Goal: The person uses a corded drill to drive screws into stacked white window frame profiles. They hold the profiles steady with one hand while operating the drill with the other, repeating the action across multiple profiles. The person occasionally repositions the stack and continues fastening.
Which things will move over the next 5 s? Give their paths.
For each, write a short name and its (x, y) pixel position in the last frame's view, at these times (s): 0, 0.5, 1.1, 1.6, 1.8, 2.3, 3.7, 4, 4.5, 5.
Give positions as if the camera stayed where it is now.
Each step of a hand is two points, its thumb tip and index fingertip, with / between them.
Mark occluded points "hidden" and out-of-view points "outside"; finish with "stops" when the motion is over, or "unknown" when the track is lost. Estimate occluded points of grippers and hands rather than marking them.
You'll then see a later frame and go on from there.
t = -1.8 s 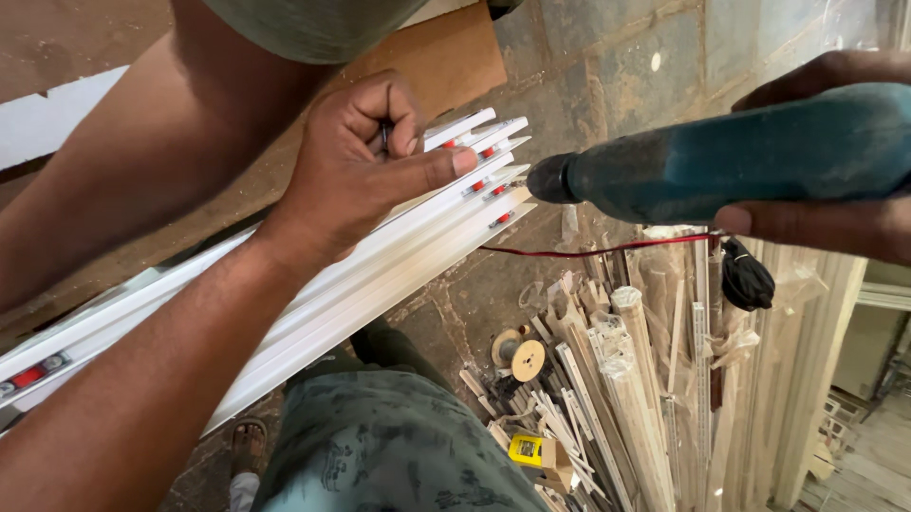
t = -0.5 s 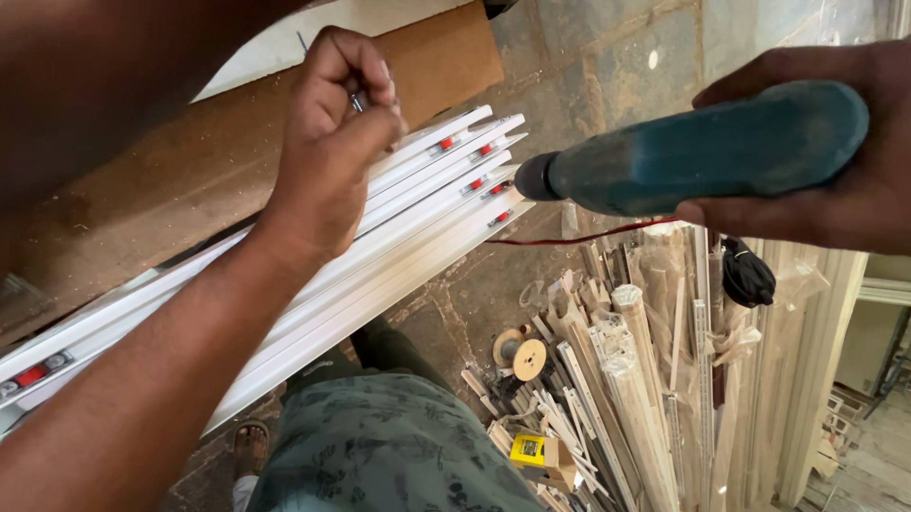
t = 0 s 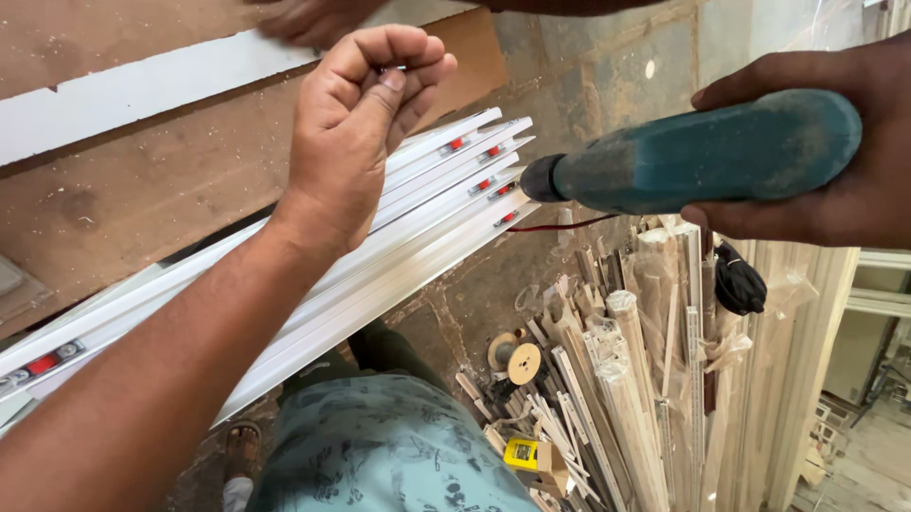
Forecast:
teal corded drill: (690, 159) (678, 167) (695, 185) (609, 112) (606, 124) (617, 108) (648, 245) (644, 246) (655, 268) (685, 273)
small metal screw: hidden hidden (436, 116) (430, 112) (432, 110) hidden (456, 94) (453, 108) (475, 126) (497, 144)
left hand: (400, 67)/(421, 45) (447, 99)/(452, 100) (465, 124)/(467, 117) (459, 121)/(468, 110) (459, 121)/(468, 110) (456, 124)/(465, 115) (432, 78)/(465, 59) (440, 81)/(463, 40) (470, 129)/(478, 54) (474, 134)/(489, 119)
right hand: (704, 218)/(693, 117) (703, 218)/(686, 114) (702, 241)/(703, 145) (634, 186)/(608, 81) (639, 198)/(614, 91) (638, 180)/(601, 67) (682, 311)/(709, 244) (676, 305)/(705, 241) (693, 320)/(707, 255) (726, 333)/(741, 273)

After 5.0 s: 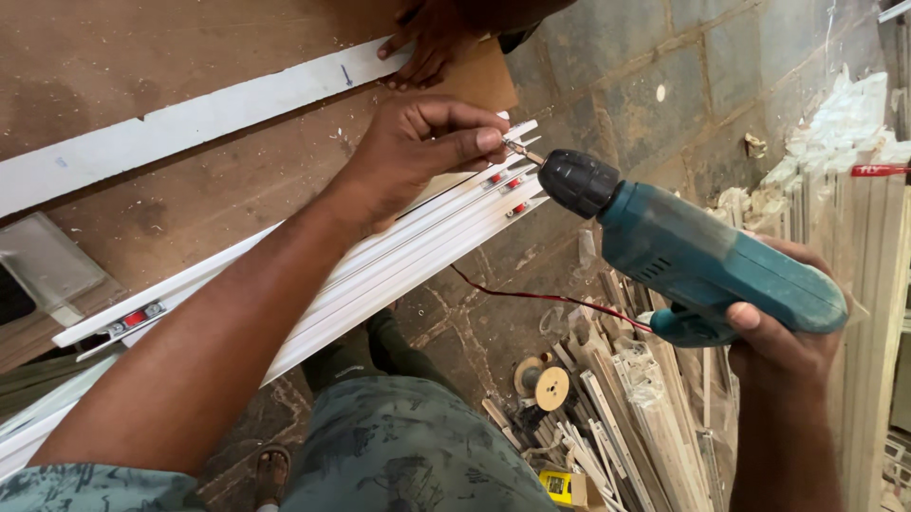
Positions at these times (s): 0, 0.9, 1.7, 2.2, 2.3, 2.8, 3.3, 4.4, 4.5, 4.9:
teal corded drill: (697, 259) (737, 198) (712, 173) (694, 157) (697, 158) (686, 162) (680, 158) (660, 174) (666, 165) (673, 163)
small metal screw: (510, 144) (522, 193) (514, 195) (508, 194) (509, 193) (508, 193) (506, 195) hidden hidden hidden
left hand: (488, 134)/(502, 123) (478, 105)/(486, 79) (490, 117)/(495, 85) (492, 120)/(494, 88) (491, 120)/(493, 86) (490, 120)/(490, 87) (490, 120)/(490, 87) (487, 115)/(488, 82) stops
right hand: (742, 312)/(754, 256) (768, 237)/(792, 159) (724, 224)/(730, 143) (698, 212)/(694, 128) (700, 216)/(691, 138) (692, 217)/(684, 132) (687, 217)/(676, 131) (694, 228)/(661, 126) stops

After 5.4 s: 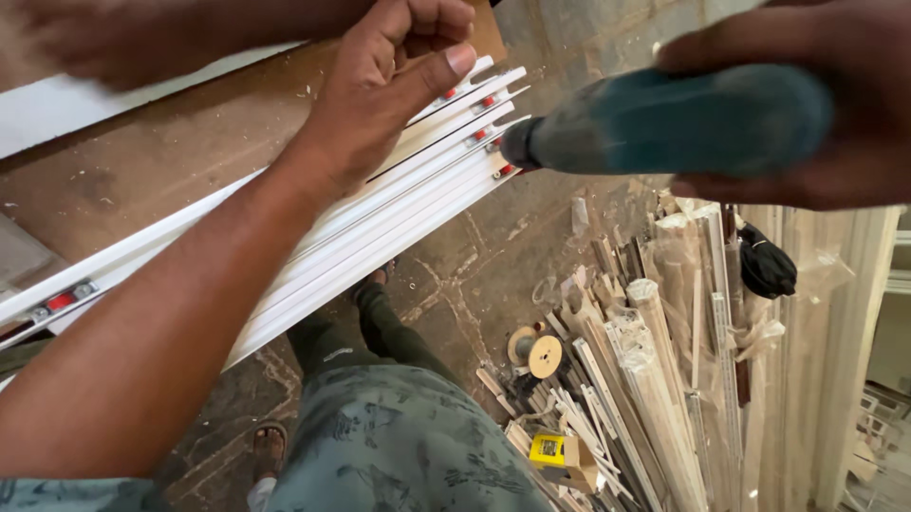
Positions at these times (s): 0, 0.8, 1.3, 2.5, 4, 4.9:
teal corded drill: (669, 125) (603, 298) (533, 251) (557, 343) (569, 324) (577, 360)
left hand: (464, 59)/(464, 24) (441, 128)/(428, 53) (361, 176)/(256, 58) outside unknown
right hand: (711, 188)/(680, 72) (626, 328)/(628, 299) (565, 280)/(559, 256) (574, 371)/(585, 354) (593, 351)/(590, 320) (605, 392)/(598, 342)

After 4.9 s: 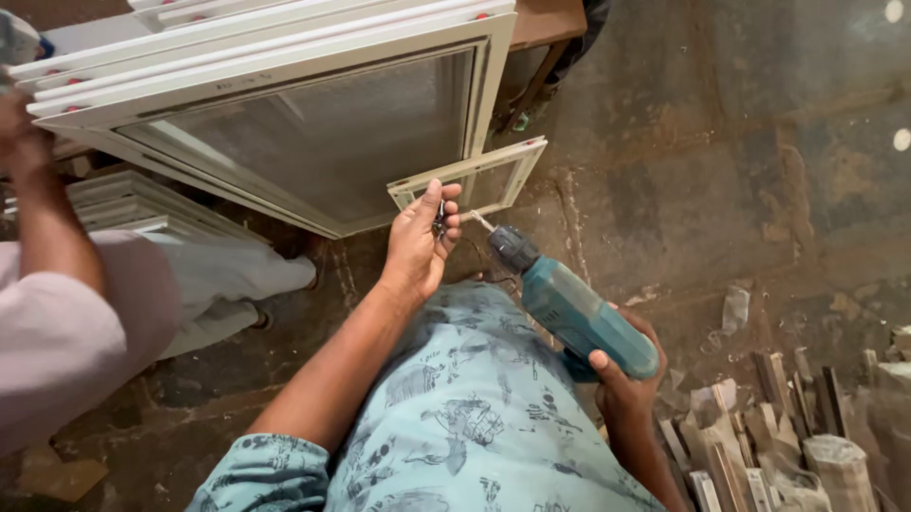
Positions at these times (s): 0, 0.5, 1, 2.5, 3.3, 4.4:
teal corded drill: (576, 313) (566, 284) (582, 287) (581, 255) outside outside
small metal screw: hidden hidden hidden (492, 80) (545, 45) (517, 48)
left hand: (432, 188)/(453, 193) (436, 193)/(449, 185) (454, 193)/(467, 185) (491, 78)/(500, 96) outside outside
right hand: (596, 354)/(615, 310) (581, 321)/(603, 289) (601, 328)/(622, 292) (593, 290)/(631, 266) (709, 25)/outside outside

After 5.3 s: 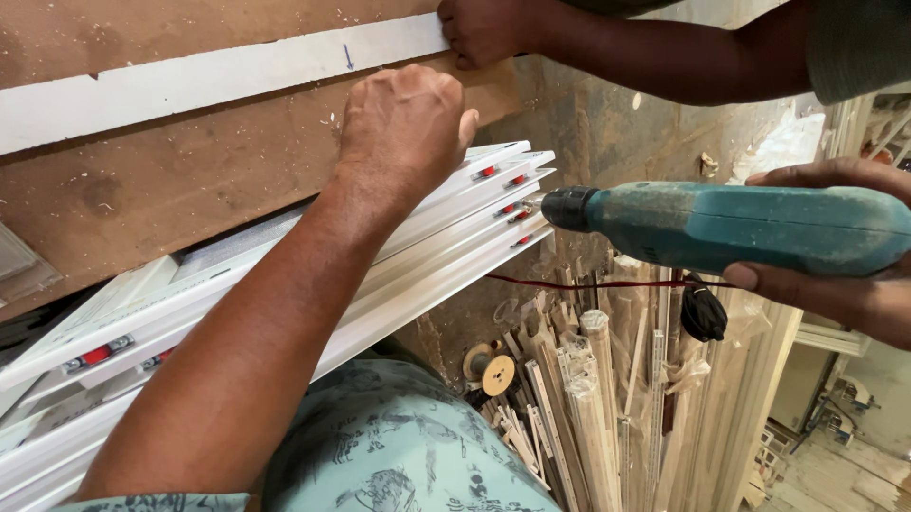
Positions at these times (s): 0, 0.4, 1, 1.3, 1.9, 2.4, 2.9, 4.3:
teal corded drill: (733, 228) (732, 230) (720, 229) (713, 232) (700, 230) (697, 232) (693, 237) (721, 226)
left hand: (465, 119)/(424, 118) (466, 117)/(425, 116) (469, 121)/(429, 126) (471, 99)/(458, 110) outside/(415, 6) outside/(448, 24) (495, 43)/(488, 64) (516, 46)/(505, 83)
right hand: (734, 276)/(752, 205) (733, 286)/(746, 212) (725, 287)/(732, 212) (706, 283)/(738, 210) (697, 286)/(723, 211) (698, 284)/(725, 187) (695, 288)/(717, 182) (760, 281)/(786, 236)

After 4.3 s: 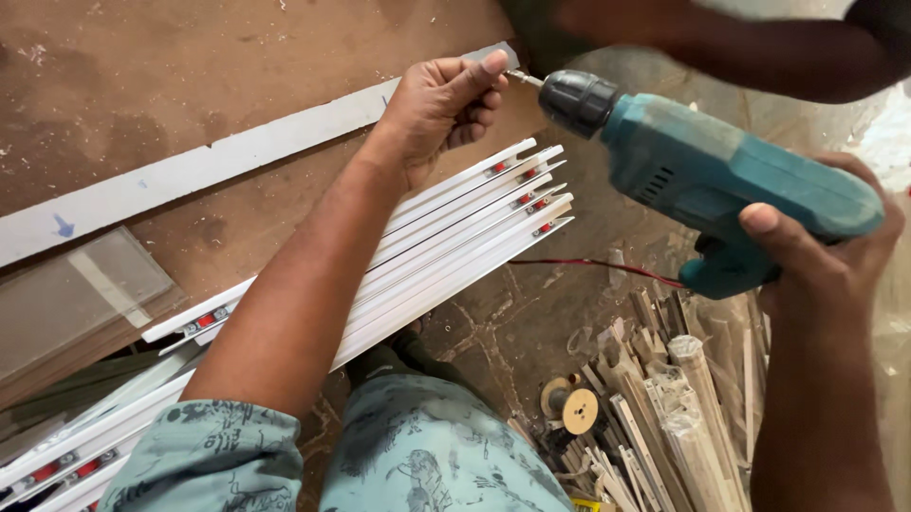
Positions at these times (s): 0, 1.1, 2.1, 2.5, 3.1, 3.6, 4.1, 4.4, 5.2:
teal corded drill: (712, 174) (712, 220) (736, 219) (728, 216) (701, 187) (687, 192) (668, 205) (683, 198) (749, 185)
small metal screw: (511, 73) (528, 122) (537, 215) (529, 213) stops
left hand: (493, 58)/(494, 91) (521, 105)/(510, 140) (468, 56)/(458, 86) (447, 86)/(469, 68) (475, 57)/(467, 77) (479, 53)/(470, 74) (478, 56)/(471, 68) (482, 61)/(479, 70) (526, 92)/(522, 97)
right hand: (755, 214)/(784, 172) (741, 265)/(780, 223) (736, 266)/(766, 189) (735, 263)/(755, 189) (701, 236)/(708, 154) (698, 246)/(714, 167) (687, 260)/(688, 168) (695, 246)/(693, 146) (778, 230)/(837, 169)

